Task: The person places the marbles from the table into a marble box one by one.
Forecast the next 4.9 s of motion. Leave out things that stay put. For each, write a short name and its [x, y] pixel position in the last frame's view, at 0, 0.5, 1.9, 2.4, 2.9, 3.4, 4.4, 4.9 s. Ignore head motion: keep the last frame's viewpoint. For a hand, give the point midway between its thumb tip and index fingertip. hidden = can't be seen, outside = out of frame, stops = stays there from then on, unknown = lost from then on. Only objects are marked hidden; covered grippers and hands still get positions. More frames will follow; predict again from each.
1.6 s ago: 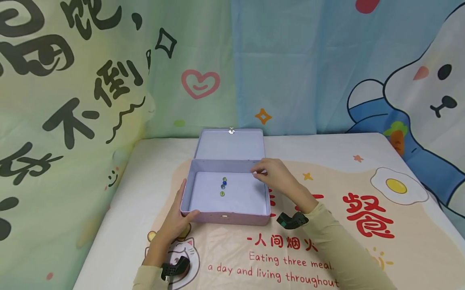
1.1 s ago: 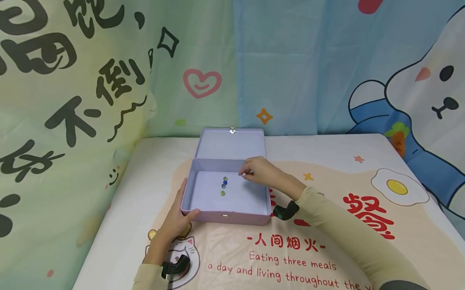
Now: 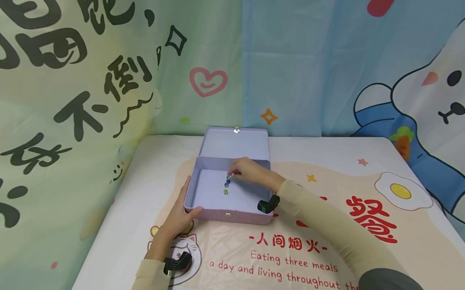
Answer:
right hand: [237, 175] [237, 176] [238, 176] [250, 170] [296, 182] [320, 202] [319, 212] unknown

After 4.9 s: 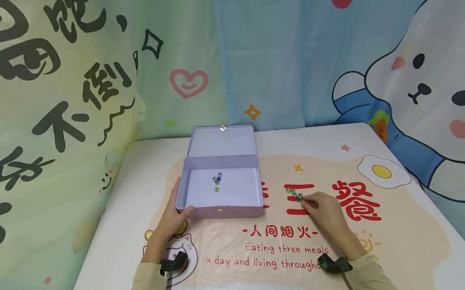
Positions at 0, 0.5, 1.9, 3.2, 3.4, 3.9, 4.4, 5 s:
green glass marble: [301, 196] [301, 196] [301, 196] [296, 196] [293, 196] [286, 192] [280, 191] [270, 187]

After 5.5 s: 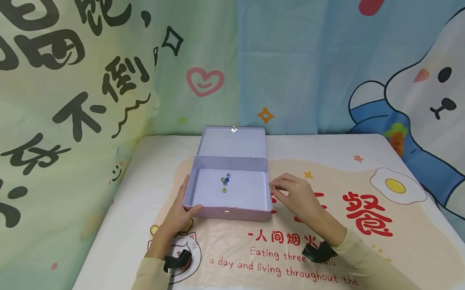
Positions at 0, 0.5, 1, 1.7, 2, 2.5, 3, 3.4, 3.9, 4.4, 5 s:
green glass marble: [271, 185] [262, 177] [250, 174] [241, 171] [237, 169] [232, 166] [227, 163] [227, 163] [226, 167] [227, 172] [230, 174]
right hand: [274, 187] [266, 179] [255, 177] [246, 173] [243, 171] [237, 167] [233, 165] [232, 163] [231, 167] [232, 172] [236, 172]

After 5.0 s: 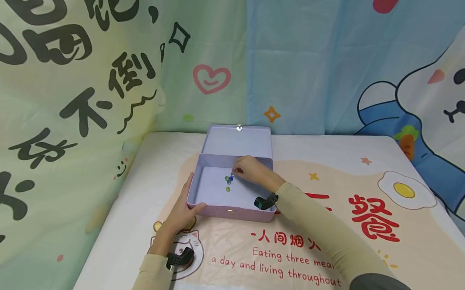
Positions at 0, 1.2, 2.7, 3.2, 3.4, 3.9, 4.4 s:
right hand: [240, 172] [240, 176] [253, 168] [270, 169] [278, 171] [300, 179] [314, 190]

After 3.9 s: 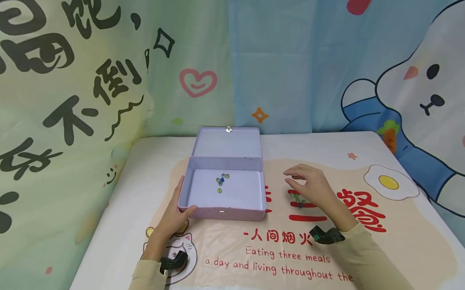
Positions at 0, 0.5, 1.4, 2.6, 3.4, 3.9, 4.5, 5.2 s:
right hand: [289, 177] [302, 187] [308, 198] stops

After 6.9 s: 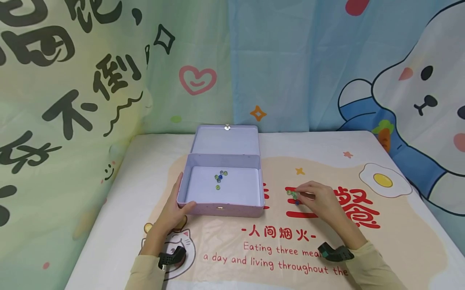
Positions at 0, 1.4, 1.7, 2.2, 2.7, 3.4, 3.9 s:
clear glass marble: [297, 192] [281, 186] [272, 185] [260, 184] [246, 184] [234, 177] [227, 177]
right hand: [300, 193] [284, 186] [275, 185] [264, 184] [251, 186] [239, 178] [233, 176]

